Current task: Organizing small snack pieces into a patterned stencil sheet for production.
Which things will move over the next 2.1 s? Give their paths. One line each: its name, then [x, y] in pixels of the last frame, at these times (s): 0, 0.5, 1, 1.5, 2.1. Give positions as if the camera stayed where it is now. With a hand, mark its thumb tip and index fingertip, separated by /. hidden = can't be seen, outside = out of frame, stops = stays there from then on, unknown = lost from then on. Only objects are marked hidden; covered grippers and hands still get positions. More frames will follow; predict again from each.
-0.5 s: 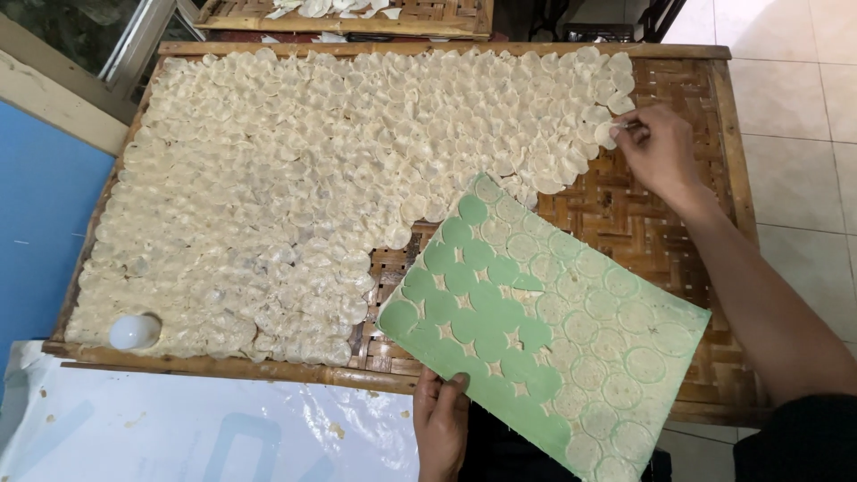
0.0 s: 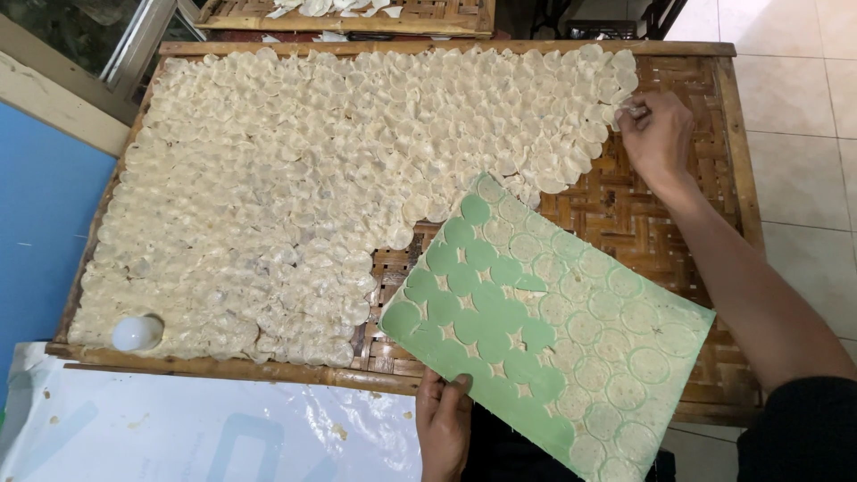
round pale snack piece: [525, 248] [525, 248] [525, 248] [526, 245] [549, 240]
right hand: [624, 113]/[629, 107] [579, 177]/[574, 162] [538, 250]/[530, 237] [534, 251]/[529, 230] [556, 246]/[549, 234]

